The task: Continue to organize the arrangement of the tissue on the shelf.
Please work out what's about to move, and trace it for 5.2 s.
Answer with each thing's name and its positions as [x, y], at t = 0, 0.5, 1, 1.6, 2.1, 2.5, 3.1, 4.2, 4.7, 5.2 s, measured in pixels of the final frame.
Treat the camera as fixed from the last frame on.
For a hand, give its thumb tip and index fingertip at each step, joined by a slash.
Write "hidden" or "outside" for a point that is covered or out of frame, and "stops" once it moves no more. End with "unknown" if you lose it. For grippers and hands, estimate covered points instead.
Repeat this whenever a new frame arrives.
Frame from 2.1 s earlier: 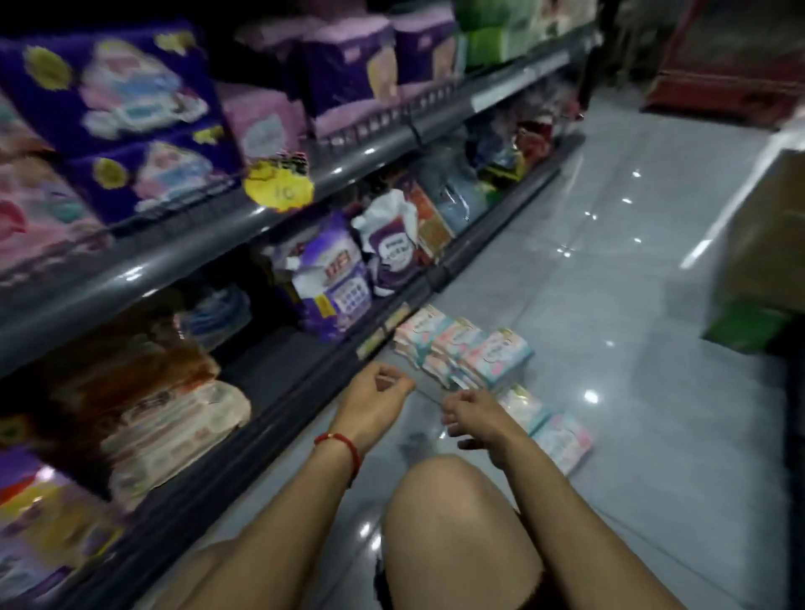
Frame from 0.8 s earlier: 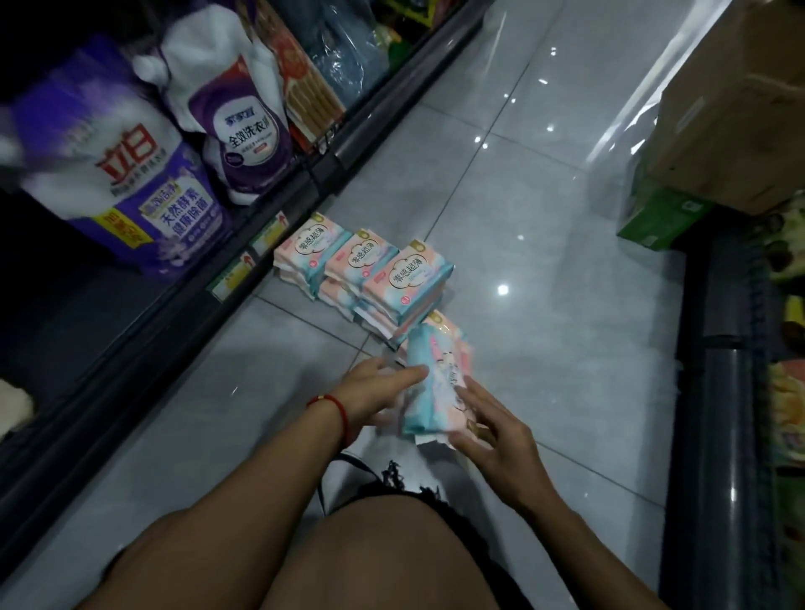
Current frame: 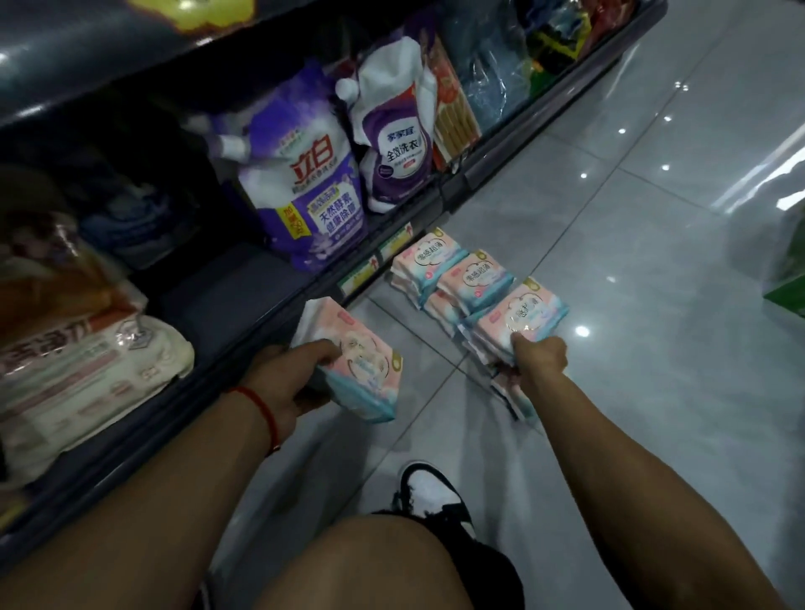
long pink and blue tissue pack: [350, 360] [165, 413] outside [356, 500] [354, 502] [361, 504] [372, 507] stops
long pink and blue tissue pack: [519, 317] [313, 339] [118, 469] [354, 479] [354, 486] [361, 487] stops
small pink and blue tissue pack: [512, 392] [512, 392] [512, 392] [529, 379] [461, 437] [463, 433] [392, 415] [379, 390] [323, 411] outside
long pink and blue tissue pack: [491, 346] [491, 346] [491, 346] [491, 346] [491, 346] [491, 346] [510, 327] [455, 432] [455, 432] hidden
small pink and blue tissue pack: [475, 279] [475, 279] [475, 279] [475, 279] [475, 279] [475, 279] [475, 279] [475, 280] [444, 325] [29, 510]
left hand: [341, 357]/[338, 356] [181, 422]/[159, 368] [50, 523]/[10, 495] [343, 490]/[320, 481] [383, 486]/[372, 445] [434, 467]/[415, 432] [395, 438]/[388, 424] [375, 409]/[366, 400] [329, 432]/[299, 415] outside
right hand: [509, 334]/[530, 339] [316, 395]/[316, 365] [61, 569]/[98, 518] [513, 399]/[539, 388] [474, 433]/[507, 420] [476, 433]/[502, 439] [497, 322]/[546, 333] [472, 284]/[487, 288] [438, 349]/[437, 341] outside/[104, 474]

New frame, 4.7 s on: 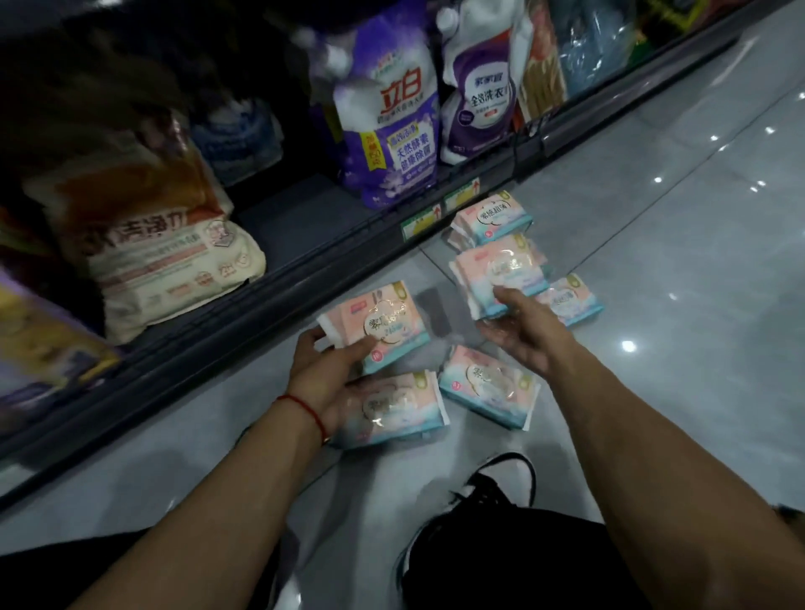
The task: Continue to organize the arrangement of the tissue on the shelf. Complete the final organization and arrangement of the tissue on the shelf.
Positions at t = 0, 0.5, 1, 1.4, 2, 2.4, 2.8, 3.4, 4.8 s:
small pink and blue tissue pack: [375, 327] outside hidden hidden hidden hidden hidden hidden hidden
small pink and blue tissue pack: [501, 272] [151, 299] hidden hidden hidden hidden hidden hidden hidden
left hand: [379, 344]/[351, 329] [99, 351]/[68, 312] unknown
right hand: [491, 294]/[490, 290] [134, 372]/[210, 299] unknown

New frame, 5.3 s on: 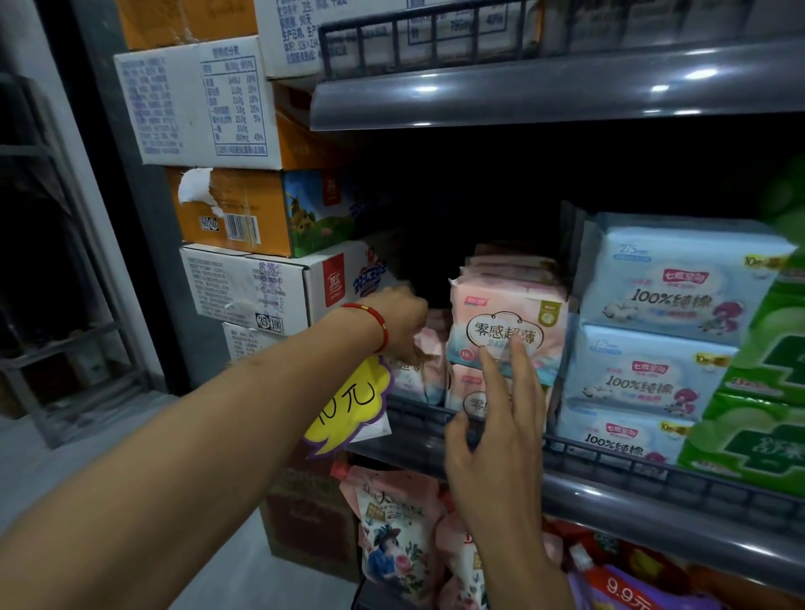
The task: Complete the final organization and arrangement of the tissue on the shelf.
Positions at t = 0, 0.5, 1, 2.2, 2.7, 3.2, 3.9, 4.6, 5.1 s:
small pink and blue tissue pack: [418, 365] [406, 353] stops
left hand: [430, 361]/[406, 331] [394, 333]/[407, 309] [489, 545]/[519, 532] outside outside outside outside outside outside
right hand: [460, 414]/[483, 345] [464, 415]/[483, 348] [574, 582]/[559, 542] outside outside outside outside outside outside

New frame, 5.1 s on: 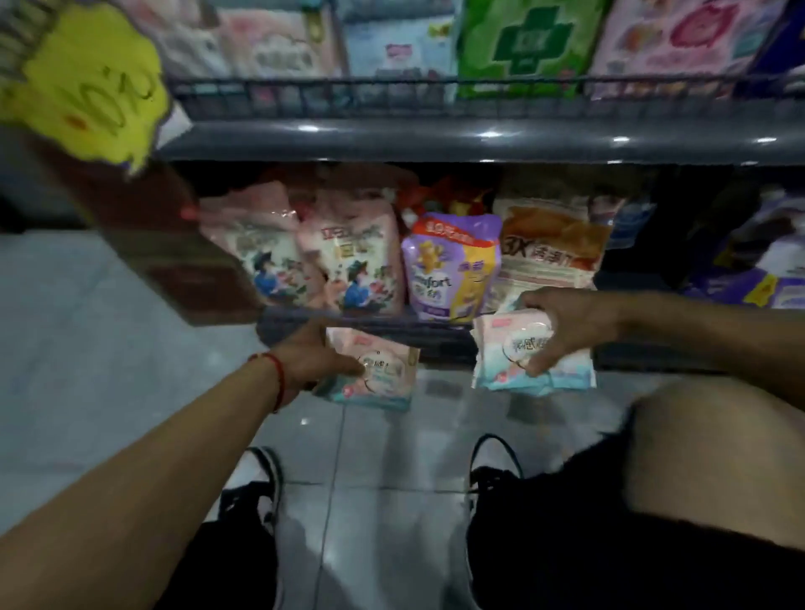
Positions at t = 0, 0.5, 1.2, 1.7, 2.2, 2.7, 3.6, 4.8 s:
small pink and blue tissue pack: [371, 369] [297, 479] [359, 445] [372, 424] [362, 468] [339, 476] [329, 487] [271, 347]
small pink and blue tissue pack: [522, 350] [381, 461] [425, 414] [432, 398] [384, 437] [335, 439] [340, 464] [261, 365]
small pink and blue tissue pack: [560, 374] [401, 476] [384, 472] [384, 472] [384, 472] [384, 472] [360, 444] [239, 407]
left hand: [356, 375]/[351, 355] [293, 476]/[278, 481] [341, 439]/[341, 431] [351, 408]/[347, 401] [353, 441]/[361, 424] [327, 445]/[313, 432] [346, 498]/[325, 455] [282, 437]/[256, 345]
right hand: [530, 373]/[521, 329] [387, 488]/[383, 448] [440, 420]/[437, 409] [452, 391]/[453, 391] [400, 421]/[406, 410] [373, 402]/[379, 419] [361, 448]/[390, 441] [302, 412]/[311, 368]

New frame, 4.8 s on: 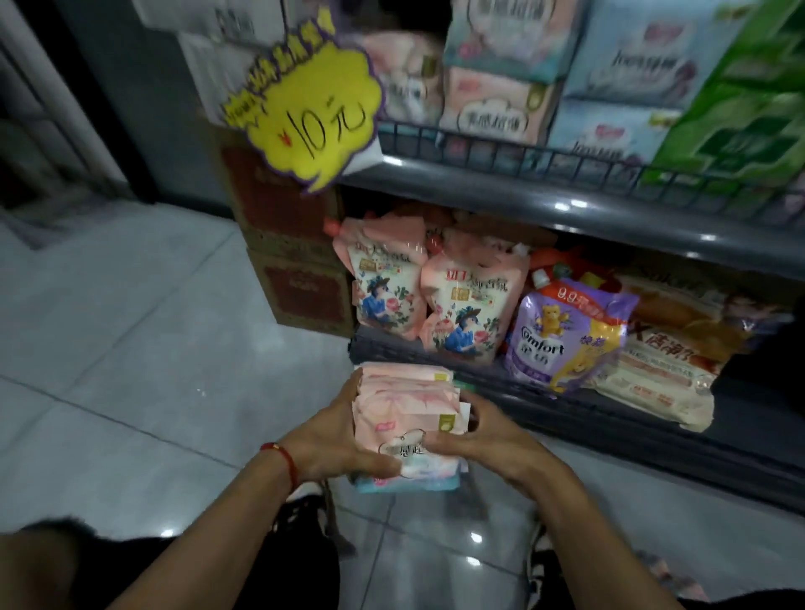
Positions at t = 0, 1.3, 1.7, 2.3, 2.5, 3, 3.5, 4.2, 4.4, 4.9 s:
small pink and blue tissue pack: [407, 440] outside outside outside outside outside outside outside outside outside
light blue tissue pack: hidden outside outside [583, 181] [552, 241] [485, 323] [468, 444] hidden hidden hidden
left hand: [400, 468]/[384, 365] outside outside outside outside outside [360, 7]/outside outside outside outside
right hand: [421, 447]/[426, 401] outside outside unknown

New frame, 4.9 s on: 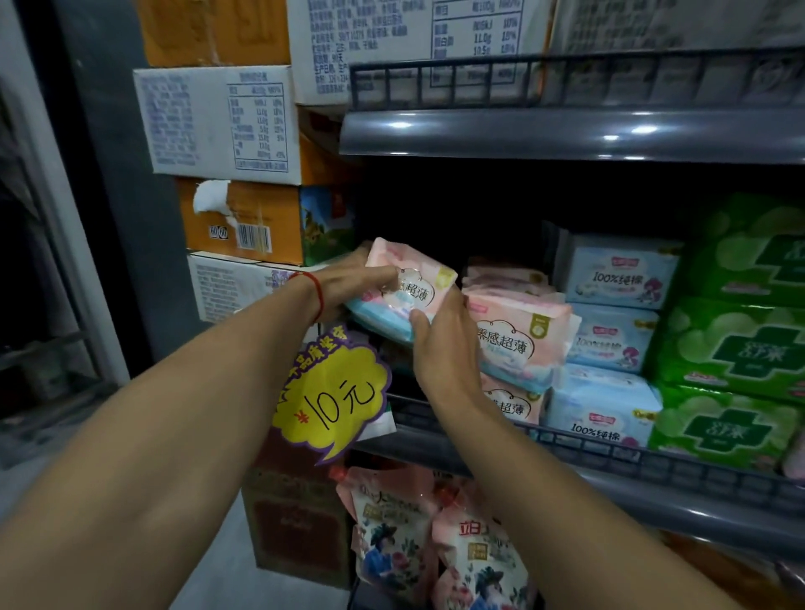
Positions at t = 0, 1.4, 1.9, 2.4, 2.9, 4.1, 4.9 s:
small pink and blue tissue pack: [402, 292] [419, 325] [417, 330] [419, 363] [414, 363] [416, 372] [413, 377]
small pink and blue tissue pack: [516, 340] [541, 334] [536, 336] [535, 334] [534, 336] [528, 329] [505, 329]
left hand: [403, 291]/[400, 269] [405, 334]/[407, 288] [400, 337]/[393, 286] [406, 379]/[421, 297] [423, 274]/[406, 248] [448, 317]/[453, 295] [432, 322]/[429, 316]
right hand: [418, 309]/[446, 287] [499, 346]/[484, 314] [450, 336]/[464, 297] [454, 345]/[464, 328] [461, 344]/[468, 333] [519, 335]/[528, 291] [493, 339]/[507, 301]

